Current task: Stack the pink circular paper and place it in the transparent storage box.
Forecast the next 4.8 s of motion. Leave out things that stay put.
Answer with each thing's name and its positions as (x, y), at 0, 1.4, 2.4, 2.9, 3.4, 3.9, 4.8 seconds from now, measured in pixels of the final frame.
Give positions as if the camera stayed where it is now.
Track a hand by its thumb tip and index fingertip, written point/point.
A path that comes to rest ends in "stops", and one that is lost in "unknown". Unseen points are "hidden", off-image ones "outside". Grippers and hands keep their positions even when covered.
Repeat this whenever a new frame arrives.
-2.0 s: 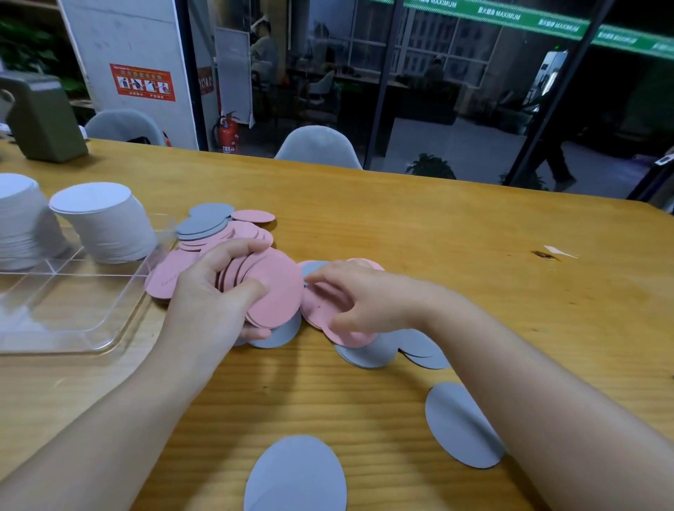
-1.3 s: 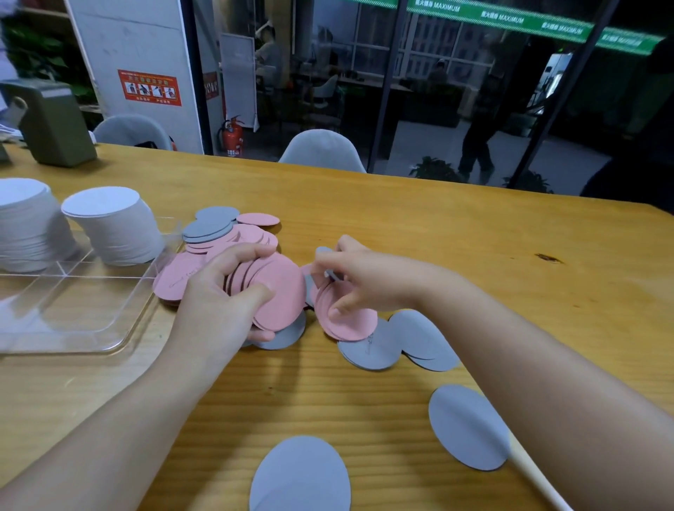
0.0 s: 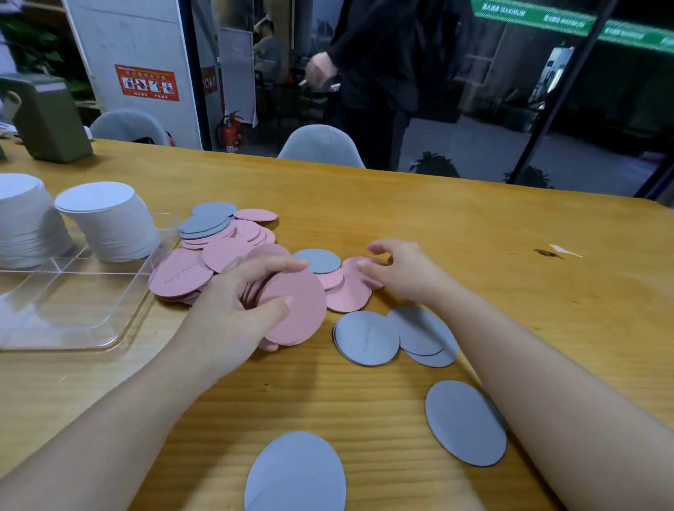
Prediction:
stack of pink paper circles: (284, 303) (292, 314) (306, 313) (319, 312) (316, 317) (311, 315) (253, 263)
pair of pink paper circles: (353, 284) (376, 272) (367, 315) hidden hidden hidden hidden
pink paper circle: (330, 279) (330, 279) (330, 279) hidden hidden hidden (316, 260)
left hand: (289, 299)/(309, 261) (296, 317)/(320, 268) (323, 325)/(335, 272) (328, 331)/(296, 240) unknown
right hand: (356, 262)/(365, 249) (384, 280)/(390, 257) (382, 313)/(380, 296) (337, 325)/(339, 266) (337, 345)/(326, 269) (331, 304)/(319, 265) (341, 236)/(333, 251)

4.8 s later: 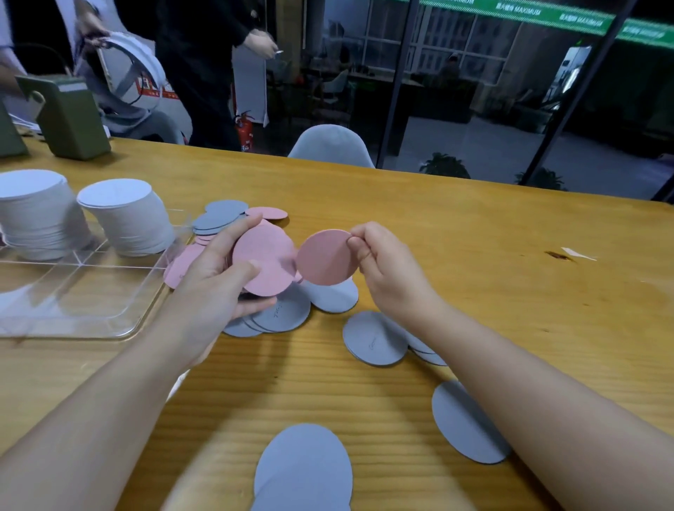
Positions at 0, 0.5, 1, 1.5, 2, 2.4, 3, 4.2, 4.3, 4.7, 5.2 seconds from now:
stack of pink paper circles: (264, 259) (276, 260) (170, 231) (152, 229) (196, 244) (222, 269) (222, 273) (240, 283) (240, 285) (238, 283) (206, 312)
pink paper circle: (326, 257) (284, 262) hidden hidden hidden hidden hidden hidden hidden hidden hidden
loose pile of pink paper circles: (192, 261) (192, 261) (238, 258) (219, 275) (281, 292) (291, 304) (285, 306) (322, 257) stops
few pink paper circles: hidden hidden hidden hidden hidden hidden hidden hidden hidden (332, 298) (297, 283)
left hand: (257, 256)/(261, 205) (268, 257)/(278, 214) (142, 226)/(167, 185) (122, 225)/(145, 185) (170, 237)/(197, 198) (205, 252)/(233, 227) (204, 257)/(236, 231) (256, 289)/(258, 242) (247, 294)/(257, 242) (235, 298)/(235, 217) (208, 337)/(190, 238)
right hand: (351, 234)/(342, 249) (311, 251)/(315, 258) (265, 243)/(265, 239) (186, 266)/(192, 241) (272, 290)/(265, 262) (283, 330)/(271, 268) (277, 334)/(261, 282) (256, 270)/(257, 260) (261, 273)/(263, 255) (308, 328)/(333, 281) (282, 311)/(323, 298)

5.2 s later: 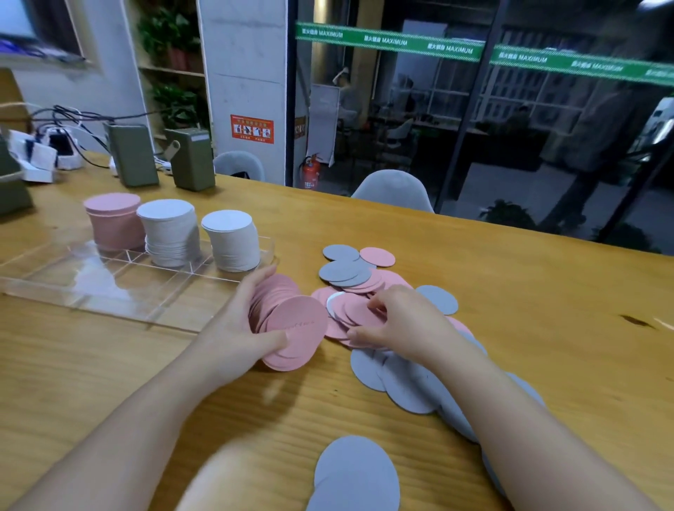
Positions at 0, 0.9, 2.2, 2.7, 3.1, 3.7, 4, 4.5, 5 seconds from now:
stack of pink paper circles: (288, 323) (287, 325) (307, 330) (307, 330) (305, 330) (291, 321) (299, 325) stops
loose pile of pink paper circles: (363, 295) (363, 295) (363, 295) (363, 295) (363, 295) (363, 295) (363, 295) (382, 288) (376, 286)
few pink paper circles: (360, 311) (326, 332) hidden hidden hidden hidden hidden hidden hidden
few pink paper circles: hidden hidden (379, 323) (368, 315) (387, 290) (329, 328) (307, 337) hidden hidden
left hand: (290, 344)/(282, 262) (289, 350)/(275, 262) (300, 355)/(297, 271) (296, 355)/(295, 269) (298, 353)/(295, 268) (293, 350)/(277, 262) (314, 358)/(283, 265) (292, 352)/(293, 264) (289, 349)/(290, 262)
right hand: (345, 333)/(382, 327) (340, 310)/(345, 314) (364, 340)/(384, 315) (392, 321)/(379, 311) (413, 298)/(399, 291) (351, 315)/(342, 285) (324, 339)/(314, 296) (376, 305)/(388, 261) (374, 306)/(375, 272)

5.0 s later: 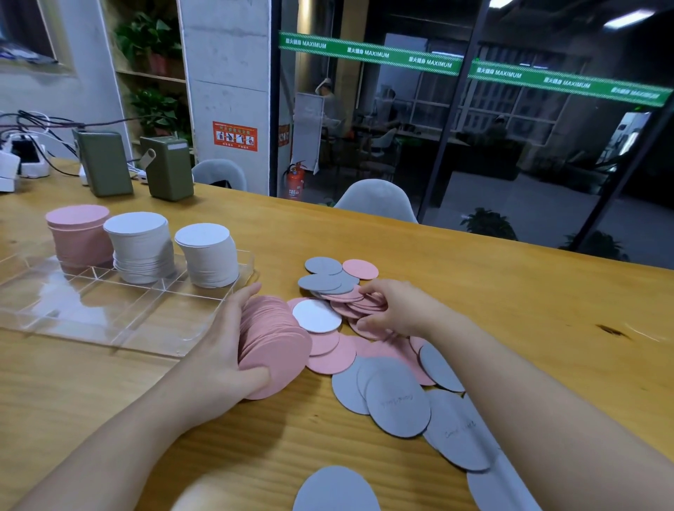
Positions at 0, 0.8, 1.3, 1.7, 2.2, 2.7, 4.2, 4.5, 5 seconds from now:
loose pile of pink paper circles: (358, 302) (369, 315) (311, 355) (295, 365) hidden hidden hidden hidden hidden
few pink paper circles: hidden (378, 326) (378, 326) (378, 326) (378, 326) (373, 322) (322, 355) (308, 363) hidden
left hand: (266, 374)/(268, 280) (272, 375)/(264, 280) (303, 396)/(255, 281) (298, 397)/(259, 281) (294, 391)/(267, 280) (291, 389)/(282, 297) (297, 415)/(271, 284) (302, 412)/(274, 287) (296, 396)/(274, 288)
right hand: (356, 323)/(358, 287) (381, 317)/(370, 309) (330, 349)/(329, 341) (308, 355)/(308, 298) (302, 366)/(278, 303) (373, 325)/(398, 333) (327, 353)/(327, 342) (303, 362)/(325, 347) (406, 358)/(411, 329)

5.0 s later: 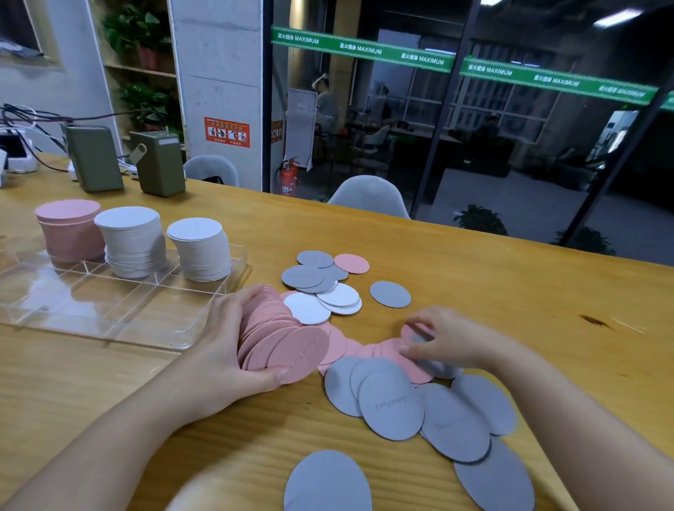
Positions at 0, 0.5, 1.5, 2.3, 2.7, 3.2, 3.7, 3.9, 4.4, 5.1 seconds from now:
stack of pink paper circles: (278, 339) (280, 340) (281, 341) (257, 332) (264, 338) (258, 341) (258, 342) (257, 341) (241, 352) (227, 363)
few pink paper circles: (409, 356) (403, 356) (395, 323) (310, 342) (277, 347) hidden hidden hidden hidden hidden
few pink paper circles: hidden hidden (364, 352) hidden hidden (356, 354) (346, 359) (349, 356) (375, 312) (304, 349)
left hand: (288, 384)/(266, 280) (288, 389)/(271, 284) (288, 387)/(268, 281) (282, 373)/(248, 273) (271, 373)/(248, 275) (258, 378)/(246, 279) (258, 376)/(246, 280) (257, 377)/(245, 278) (243, 388)/(234, 279) (233, 395)/(213, 297)
right hand: (396, 348)/(401, 320) (412, 387)/(378, 327) (383, 328)/(389, 306) (311, 340)/(338, 337) (289, 334)/(311, 317) (360, 358)/(354, 335) (350, 359)/(355, 350) (350, 356)/(354, 338) (386, 298)/(379, 298) (288, 340)/(322, 336)

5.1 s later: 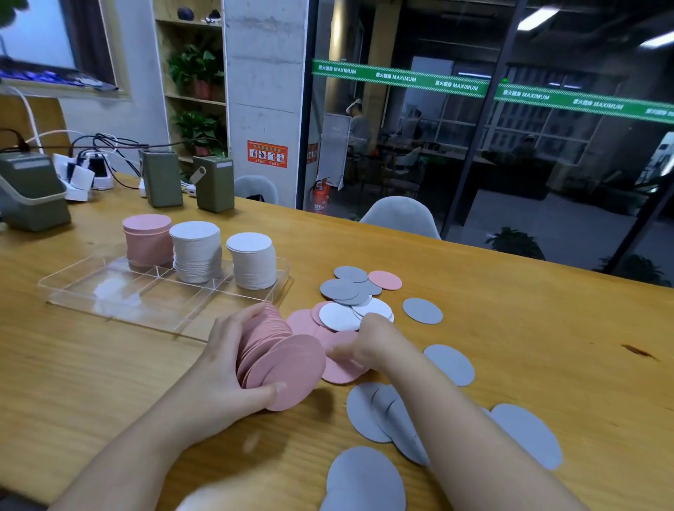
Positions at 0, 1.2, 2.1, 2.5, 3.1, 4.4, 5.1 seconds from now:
few pink paper circles: (342, 355) (314, 363) hidden hidden hidden hidden hidden
white paper circle: (339, 316) (339, 316) (339, 316) (325, 315) (361, 336) hidden (407, 341)
pink paper circle: hidden hidden hidden hidden (360, 347) (376, 338) (320, 309)
left hand: (282, 389)/(270, 301) (294, 413)/(267, 297) (297, 415)/(276, 303) (286, 413)/(272, 301) (287, 407)/(270, 296) stops
right hand: (327, 346)/(359, 344) (312, 361)/(318, 348) (293, 351)/(287, 317) (322, 320)/(322, 324) (337, 331)/(346, 321) (370, 351)/(389, 346) (326, 315)/(335, 320)

